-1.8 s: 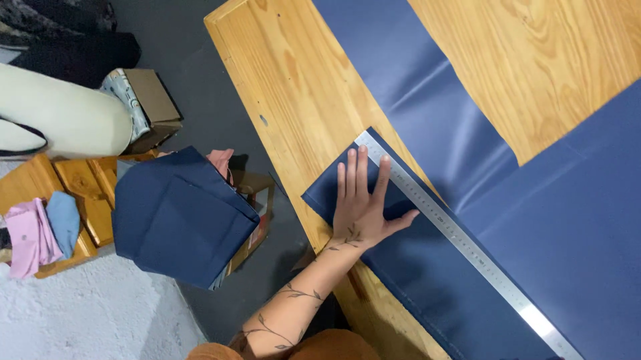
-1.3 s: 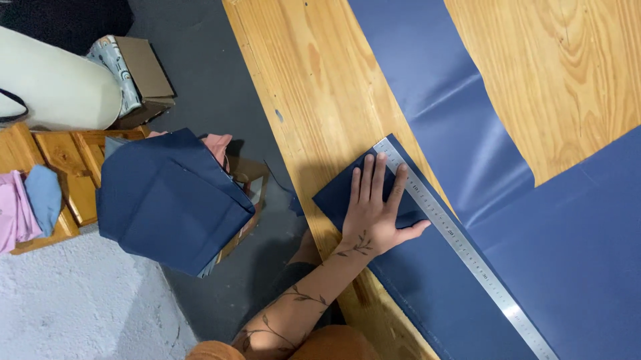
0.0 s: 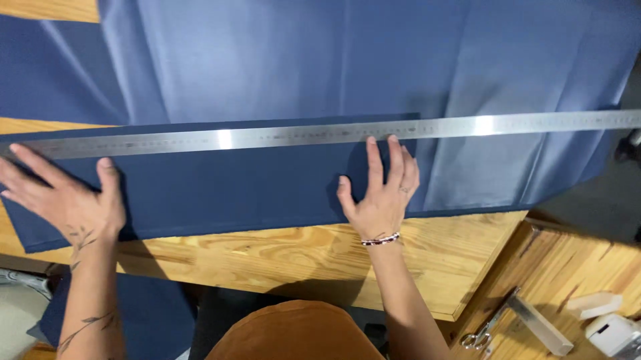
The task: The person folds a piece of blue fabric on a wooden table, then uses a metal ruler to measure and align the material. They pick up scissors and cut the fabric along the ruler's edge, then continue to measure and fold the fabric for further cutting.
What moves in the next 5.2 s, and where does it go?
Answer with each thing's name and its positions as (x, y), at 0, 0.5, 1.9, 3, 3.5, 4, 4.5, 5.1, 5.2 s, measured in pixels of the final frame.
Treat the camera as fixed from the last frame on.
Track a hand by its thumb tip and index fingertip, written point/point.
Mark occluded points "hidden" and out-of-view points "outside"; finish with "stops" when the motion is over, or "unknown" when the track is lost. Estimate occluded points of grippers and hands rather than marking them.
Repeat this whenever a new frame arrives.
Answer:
long metal ruler: (320, 134) (349, 131) (262, 182) (265, 196) (264, 193) (248, 195) (247, 191) (247, 198) (248, 199)
left hand: (104, 158)/(13, 148) (100, 159)/(47, 152) (110, 189)/(28, 167) (135, 229)/(70, 219) (130, 217)/(38, 231) (113, 230)/(35, 242) (116, 227)/(42, 238) (123, 223)/(42, 238) (121, 224)/(38, 239)
right hand: (344, 175)/(371, 141) (350, 171)/(376, 138) (330, 184)/(349, 152) (393, 179)/(393, 163) (401, 176)/(410, 141) (400, 179)/(407, 156) (401, 176)/(409, 151) (387, 184)/(399, 160) (388, 182)/(401, 157)

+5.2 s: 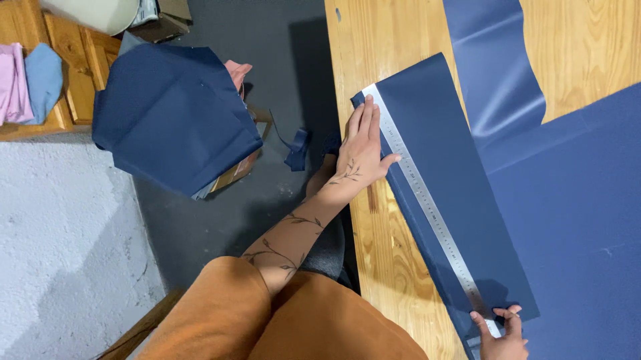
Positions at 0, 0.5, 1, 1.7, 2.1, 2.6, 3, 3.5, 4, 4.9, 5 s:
long metal ruler: (441, 230) (435, 244) (437, 259) (415, 253) (422, 258) (436, 269) (441, 275) (476, 318) (455, 313) (439, 311) (439, 311)
left hand: (400, 155)/(376, 105) (394, 153)/(382, 100) (395, 139)/(387, 113) (374, 118)/(362, 94) (382, 133)/(373, 100) (446, 185)/(473, 158) (506, 306)/(527, 309) (506, 331)/(534, 335) (487, 352)/(546, 358) (508, 344)/(537, 337) (510, 344)/(537, 334)
right hand: (475, 312)/(498, 313) (507, 326)/(514, 302) (510, 328)/(511, 319) (498, 336)/(515, 321) (492, 336)/(515, 318) (492, 318)/(506, 321) (484, 301)/(499, 304) outside outside outside outside

